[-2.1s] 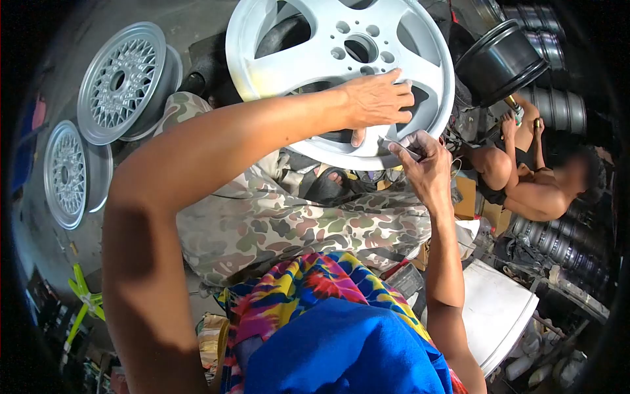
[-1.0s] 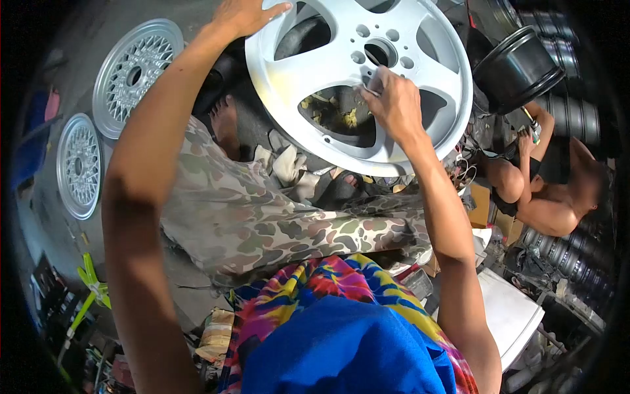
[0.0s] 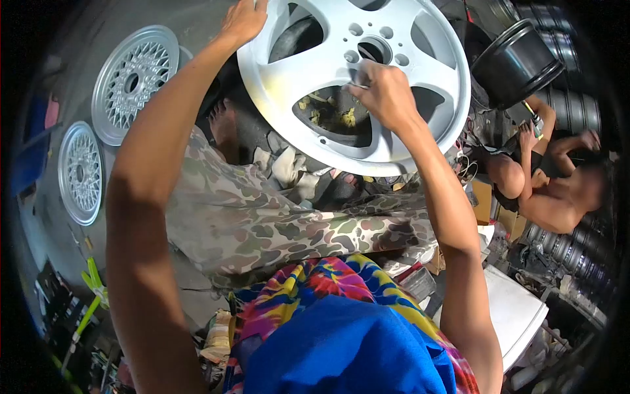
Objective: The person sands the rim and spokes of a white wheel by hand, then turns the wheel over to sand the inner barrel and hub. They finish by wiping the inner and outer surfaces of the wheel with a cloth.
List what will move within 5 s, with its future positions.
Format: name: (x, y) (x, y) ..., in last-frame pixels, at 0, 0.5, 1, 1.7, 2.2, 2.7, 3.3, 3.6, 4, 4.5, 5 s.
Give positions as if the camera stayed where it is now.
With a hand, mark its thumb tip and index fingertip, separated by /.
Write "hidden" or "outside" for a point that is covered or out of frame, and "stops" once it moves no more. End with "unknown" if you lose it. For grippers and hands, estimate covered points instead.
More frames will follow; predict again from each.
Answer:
folded sandpaper piece: (360, 77) (367, 86) (374, 92) (275, 89) (372, 83) (374, 92) (276, 90) (384, 126) (356, 68) (439, 89) (435, 114)
left hand: outside/(253, 0) outside/(251, 1) outside (262, 0)/(252, 0) outside (264, 1)/outside (269, 4)/outside (268, 5)/outside (267, 4)/outside (280, 6)/outside (291, 102)/(282, 69)
right hand: (354, 89)/(368, 82) (355, 86)/(372, 84) (360, 93)/(378, 89) (305, 87)/(297, 83) (364, 99)/(378, 89) (363, 98)/(383, 94) (306, 92)/(296, 86) (372, 129)/(389, 128) (350, 82)/(362, 72) (417, 79)/(428, 81) (419, 111)/(428, 118)

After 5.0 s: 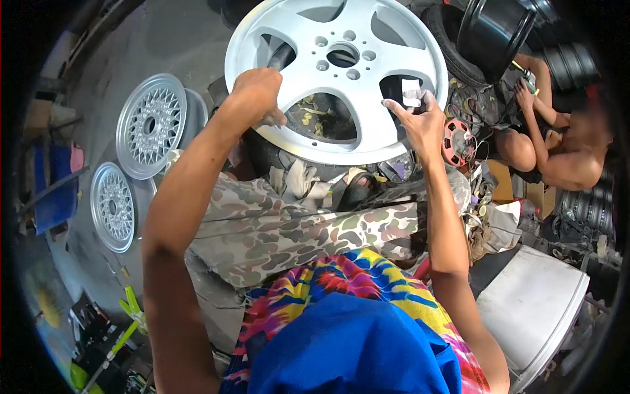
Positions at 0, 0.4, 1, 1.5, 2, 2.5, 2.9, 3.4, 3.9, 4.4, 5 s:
folded sandpaper piece: (412, 96) (404, 95) (385, 95) (370, 120) (367, 125) (342, 75) (326, 72) (321, 75) (326, 74) (391, 35) (402, 46)
small gray sandpaper scrap: (268, 120) (290, 47) hidden hidden hidden (246, 35) (212, 47) (207, 51) (216, 49) (218, 71) (240, 110)
left hand: (278, 118)/(265, 92) (320, 86)/(298, 58) (355, 122)/(355, 63) (298, 49)/(272, 21) (288, 44)/(265, 27) (264, 42)/(244, 32) (227, 51)/(211, 45) (225, 54)/(209, 51) (232, 53)/(218, 50) (235, 63)/(219, 74) (247, 73)/(244, 88)
right hand: (395, 97)/(409, 102) (399, 95)/(404, 99) (368, 95)/(382, 102) (359, 126)/(372, 125) (360, 131)/(369, 128) (333, 86)/(351, 84) (324, 84)/(334, 70) (318, 86)/(307, 76) (325, 78)/(322, 73) (376, 32)/(386, 37) (402, 37)/(411, 40)

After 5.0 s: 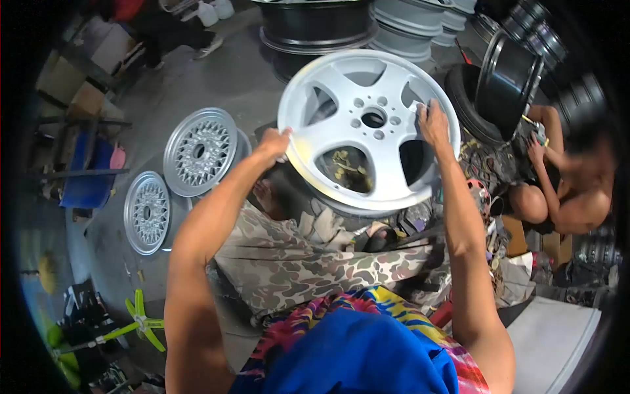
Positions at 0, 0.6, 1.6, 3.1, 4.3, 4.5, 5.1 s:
folded sandpaper piece: (420, 110) (446, 147) (405, 192) (365, 203) (439, 130) (442, 159) (460, 156)
small gray sandpaper scrap: (282, 156) (296, 85) hidden hidden hidden hidden hidden
left hand: (292, 125)/(288, 138) (304, 82)/(295, 76) (319, 92)/(305, 94) (298, 90)/(288, 80) (326, 101)/(316, 98) (325, 102)/(317, 97) (382, 149)/(374, 143)
right hand: (420, 103)/(429, 105) (447, 148)/(444, 147) (406, 192)/(410, 191) (371, 203)/(373, 206) (443, 146)/(448, 149) (443, 154)/(448, 155) (443, 146)/(442, 142)

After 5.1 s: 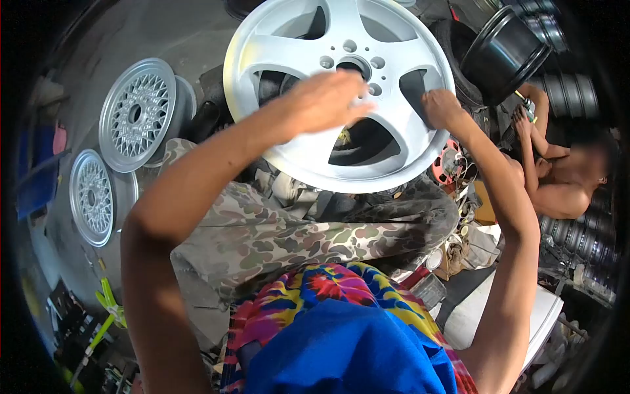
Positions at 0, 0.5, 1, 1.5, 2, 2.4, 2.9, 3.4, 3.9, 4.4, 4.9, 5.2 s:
white five-spoke wheel: (345, 81) (351, 81) (378, 96) (360, 90) (360, 86) (348, 77) (342, 77) stops
folded sandpaper piece: (449, 117) (466, 119) (448, 124) (458, 132) (454, 142) (444, 140) (451, 134) (460, 128) (346, 62) (338, 61) (338, 62) (342, 56)
small gray sandpaper scrap: hidden hidden hidden hidden hidden hidden (305, 50) (329, 48) (297, 35) (265, 24) stops
left hand: (370, 106)/(356, 95) (391, 196)/(364, 155) (369, 187)/(360, 167) (319, 149)/(283, 114) (354, 104)/(327, 66) (373, 70)/(335, 68) (323, 37)/(314, 41) (338, 51)/(321, 44) (288, 18)/(272, 16) stops
right hand: (429, 102)/(428, 98) (466, 112)/(463, 108) (449, 119)/(446, 113) (462, 129)/(456, 125) (456, 139)/(451, 137) (446, 139)/(444, 139) (452, 134)/(452, 137) (458, 122)/(456, 124) (344, 64)/(349, 57) (340, 67)/(341, 63) (337, 66)/(341, 68) (339, 56)/(343, 59)

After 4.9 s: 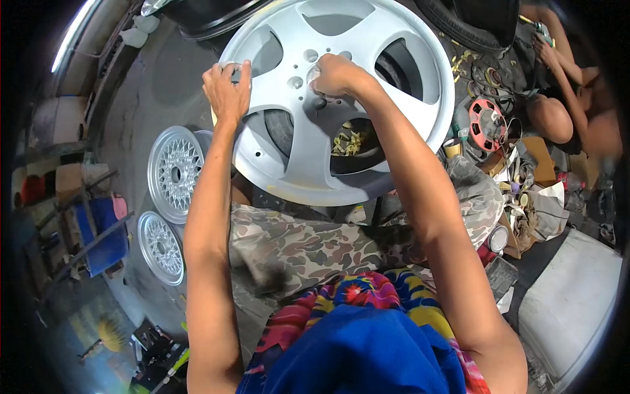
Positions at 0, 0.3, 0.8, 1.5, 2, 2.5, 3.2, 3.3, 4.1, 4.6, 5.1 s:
white five-spoke wheel: (331, 91) (331, 90) (331, 90) (328, 93) (323, 90) (328, 91) (328, 93) (328, 92) (345, 95) (350, 109) (425, 181)
folded sandpaper piece: (315, 76) (315, 69) (326, 56) (338, 64) (307, 73) (316, 56) (311, 78) (316, 90) (423, 132) (383, 162) (471, 209)
small gray sandpaper scrap: (235, 74) (236, 74) (238, 76) (244, 74) (246, 71) (248, 69) (243, 73) (243, 73) hidden hidden hidden
left hand: (250, 62)/(239, 65) (251, 63)/(238, 66) (252, 62)/(240, 66) (254, 63)/(243, 64) (256, 62)/(243, 63) (258, 61)/(246, 64) (253, 63)/(242, 64) (253, 64)/(242, 64) (362, 185)/(358, 174) (376, 195)/(370, 188) (479, 127)/(442, 106)
right hand: (315, 81)/(323, 79) (312, 71)/(320, 70) (318, 54)/(322, 57) (334, 69)/(341, 57) (318, 70)/(309, 69) (328, 61)/(322, 52) (307, 80)/(318, 77) (315, 88)/(322, 89) (418, 123)/(417, 129) (387, 150)/(378, 151) (481, 199)/(470, 184)

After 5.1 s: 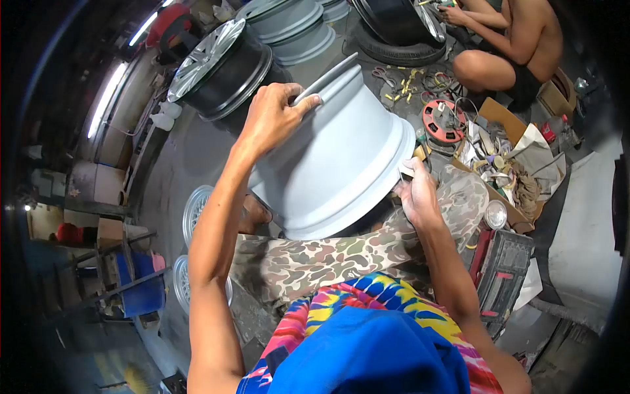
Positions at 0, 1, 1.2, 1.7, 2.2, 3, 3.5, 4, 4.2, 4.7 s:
white five-spoke wheel: (330, 153) (290, 108) (284, 116) (281, 116) (283, 114) (283, 112) (283, 113) (283, 113) (284, 114) (282, 118)
folded sandpaper piece: (407, 172) (279, 174) (264, 175) (311, 142) (340, 104) (278, 111) (282, 116) (278, 116) (299, 86) (262, 93)
left hand: (317, 98)/(305, 103) (230, 62)/(224, 78) (219, 71)/(218, 89) (215, 72)/(215, 90) (216, 73)/(218, 87) (217, 74)/(218, 87) (217, 76)/(218, 88) (215, 76)/(215, 88) stops
right hand: (406, 158)/(397, 155) (247, 135)/(249, 132) (271, 173)/(269, 171) (311, 147)/(308, 140) (346, 110)/(340, 108) (279, 94)/(275, 97) (288, 118)/(284, 114) (275, 107)/(273, 116) (292, 86)/(294, 88) (258, 96)/(259, 94)

